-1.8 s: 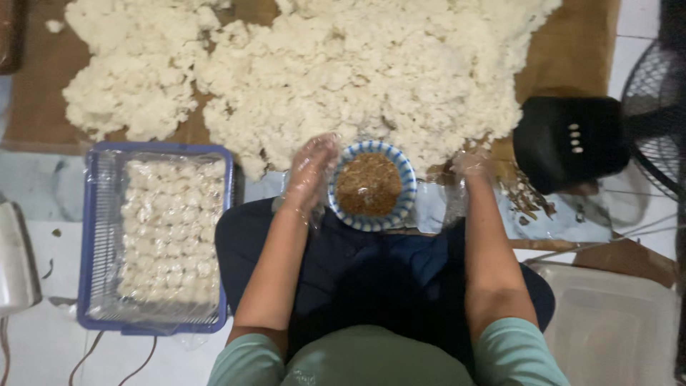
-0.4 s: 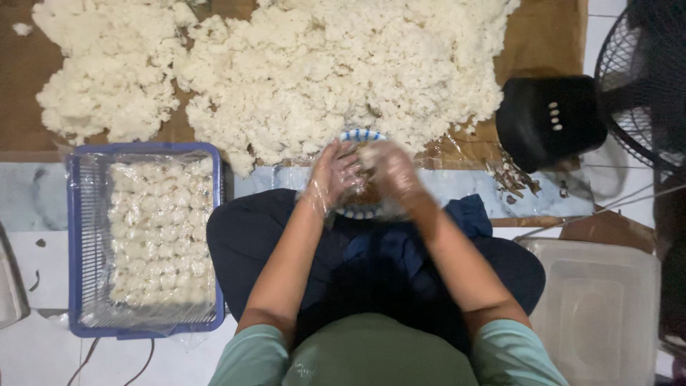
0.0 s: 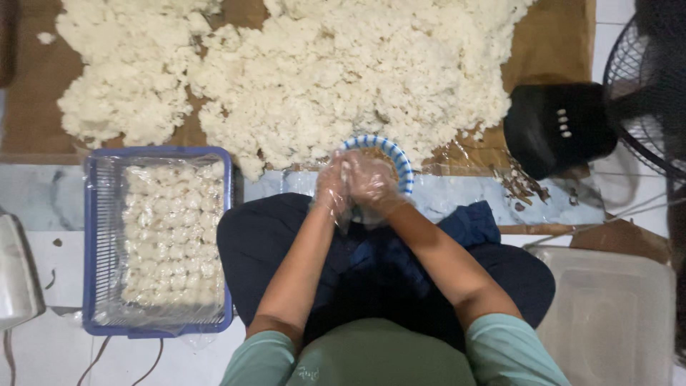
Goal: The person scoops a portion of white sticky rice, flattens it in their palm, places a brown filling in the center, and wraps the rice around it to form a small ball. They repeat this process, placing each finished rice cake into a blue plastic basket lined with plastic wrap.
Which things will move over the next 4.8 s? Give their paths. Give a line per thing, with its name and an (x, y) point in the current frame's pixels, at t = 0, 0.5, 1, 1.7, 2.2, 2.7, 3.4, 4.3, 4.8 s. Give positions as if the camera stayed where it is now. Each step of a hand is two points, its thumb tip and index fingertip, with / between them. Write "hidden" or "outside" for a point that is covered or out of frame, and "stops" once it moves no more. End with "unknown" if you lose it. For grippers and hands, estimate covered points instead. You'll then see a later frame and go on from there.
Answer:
white sticky rice ball: (346, 172) (347, 165) (369, 178) (371, 174) (371, 176) (372, 176) (380, 170) (375, 177) (375, 175)
left hand: (332, 150)/(351, 155) (349, 160)/(339, 153) (368, 166)/(371, 154) (357, 155)/(369, 153) (340, 147)/(374, 158) (338, 155)/(374, 159) (380, 157)/(376, 146) (367, 149)/(370, 156) (371, 151)/(379, 157)
right hand: (348, 169)/(350, 152) (365, 171)/(363, 171) (373, 170)/(372, 166) (384, 171)/(376, 162) (382, 169)/(380, 161) (375, 173)/(378, 164) (375, 166)/(374, 153) (377, 175)/(373, 172) (375, 174)/(370, 165)

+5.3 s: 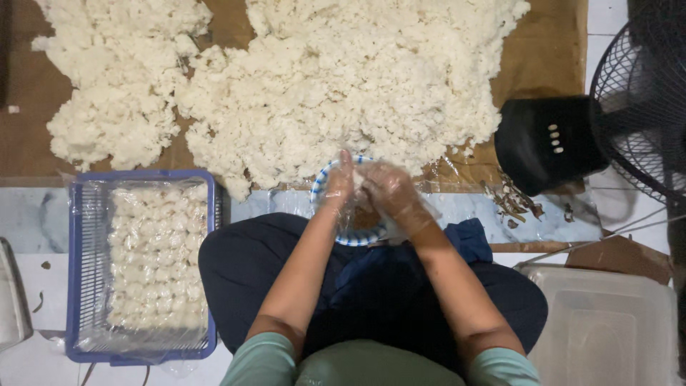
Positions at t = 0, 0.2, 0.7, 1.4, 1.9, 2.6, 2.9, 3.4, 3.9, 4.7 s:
white sticky rice ball: (357, 181) (355, 185) (241, 171) (176, 200) hidden hidden hidden hidden hidden hidden
white sticky rice ball: hidden hidden hidden (417, 164) (398, 169) (319, 180) (314, 184) (333, 181) stops
left hand: (348, 148)/(358, 173) (359, 161)/(360, 172) (249, 166)/(245, 160) (196, 184)/(190, 187) (328, 161)/(338, 161) (316, 172)/(318, 164) (316, 175)/(318, 167) (308, 165)/(334, 163) (315, 161)/(345, 174) (320, 157)/(324, 154)
right hand: (367, 179)/(363, 170) (355, 183)/(353, 179) (404, 128)/(406, 126) (407, 160)/(412, 155) (386, 173)/(387, 168) (331, 196)/(328, 187) (337, 191)/(339, 190) (349, 177)/(348, 172) (325, 194)/(323, 173) (328, 181)/(321, 169)

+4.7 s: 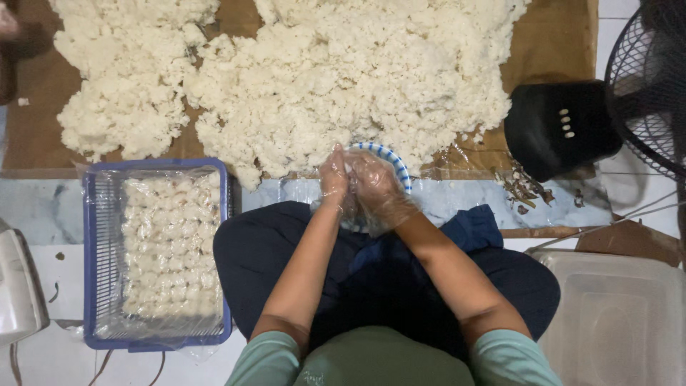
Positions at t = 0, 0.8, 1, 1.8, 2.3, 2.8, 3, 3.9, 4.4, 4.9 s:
white sticky rice ball: (349, 172) (357, 178) (202, 175) hidden hidden hidden hidden hidden hidden hidden
white sticky rice ball: hidden hidden hidden (407, 135) (348, 162) (336, 162) (345, 164) (358, 163) (338, 157) (351, 154)
left hand: (340, 147)/(344, 145) (355, 167)/(355, 159) (211, 165)/(209, 163) (321, 128)/(325, 122) (337, 149)/(346, 149) (335, 155)/(337, 145) (330, 148)/(349, 143) (349, 136)/(358, 144) (329, 137)/(342, 144) (351, 140)/(355, 148)
right hand: (351, 170)/(345, 158) (437, 147)/(445, 138) (434, 165)/(439, 148) (398, 141)/(399, 126) (364, 170)/(370, 165) (359, 170)/(359, 171) (352, 161)/(352, 159) (355, 168)/(354, 154) (340, 159)/(336, 140) (367, 158)/(357, 147)

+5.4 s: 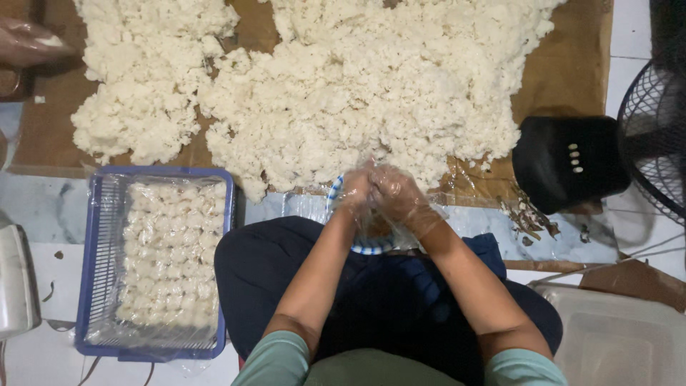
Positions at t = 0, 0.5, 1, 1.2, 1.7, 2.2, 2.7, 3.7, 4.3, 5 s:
white sticky rice ball: (369, 182) (340, 181) (208, 242) hidden hidden hidden hidden hidden hidden hidden
white sticky rice ball: hidden hidden (448, 160) (446, 162) (377, 181) (361, 185) (365, 188) (355, 183) (358, 191) (367, 185)
left hand: (370, 159)/(377, 173) (338, 171)/(344, 166) (226, 239)/(216, 236) (224, 208)/(210, 213) (365, 162)/(384, 168) (346, 165)/(365, 168) (359, 173)/(368, 172) (345, 171)/(352, 166) (354, 176)/(358, 166) (359, 157)/(373, 171)
right hand: (372, 185)/(368, 175) (434, 117)/(439, 111) (442, 145)/(443, 147) (436, 149)/(439, 147) (389, 181)/(394, 171) (394, 180)/(400, 157) (385, 175)/(380, 171) (353, 218)/(354, 207) (369, 185)/(371, 180) (361, 189)/(362, 176)

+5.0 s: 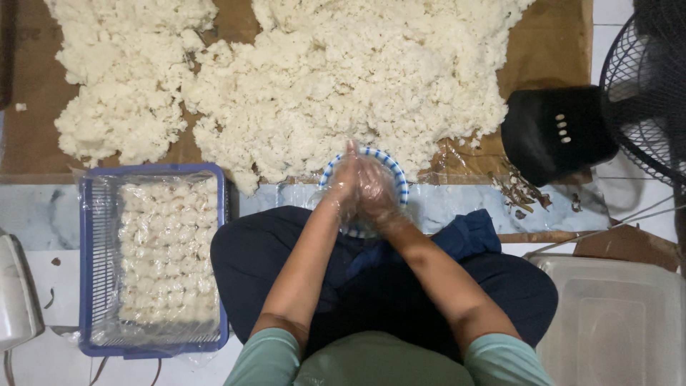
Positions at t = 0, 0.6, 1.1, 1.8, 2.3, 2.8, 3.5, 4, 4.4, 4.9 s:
white sticky rice ball: (358, 170) (345, 161) (363, 170) (195, 259) hidden hidden hidden hidden hidden hidden
white sticky rice ball: hidden hidden hidden (454, 148) (441, 152) (352, 157) (341, 166) (350, 169) stops
left hand: (349, 144)/(364, 157) (335, 145)/(346, 145) (371, 157)/(373, 153) (206, 242)/(206, 244) (220, 187)/(212, 180) (342, 133)/(371, 137) (341, 157)/(339, 151) (344, 164)/(351, 153) (339, 158)/(347, 147) (325, 153)/(341, 153)
right hand: (352, 175)/(352, 161) (354, 166)/(344, 146) (391, 158)/(391, 154) (439, 151)/(447, 147) (424, 151)/(433, 147) (352, 169)/(345, 159) (343, 209)/(342, 203) (363, 173)/(365, 168) (369, 165)/(358, 160) (365, 183)/(361, 182)

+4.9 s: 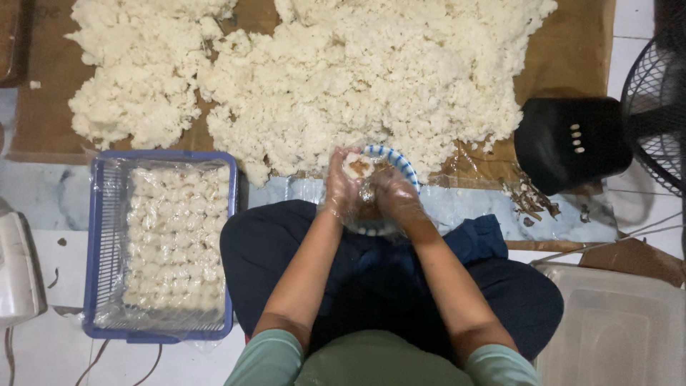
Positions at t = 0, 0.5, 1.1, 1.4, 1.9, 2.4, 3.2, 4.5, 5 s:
white sticky rice ball: (358, 166) (368, 163) (365, 167) (372, 167) (364, 162) (369, 161) (219, 181) hidden hidden
left hand: (337, 151)/(353, 151) (357, 149)/(367, 151) (355, 148)/(381, 157) (370, 146)/(375, 168) (358, 136)/(365, 152) (361, 139)/(378, 156) (232, 181)/(224, 175) (227, 304)/(228, 300) (224, 294)/(223, 293)
right hand: (375, 183)/(372, 181) (377, 171)/(375, 164) (367, 177)/(366, 163) (370, 168)/(370, 162) (371, 164)/(367, 151) (390, 161)/(389, 151) (438, 160)/(448, 150) (441, 159)/(435, 150) (444, 144)/(453, 127)

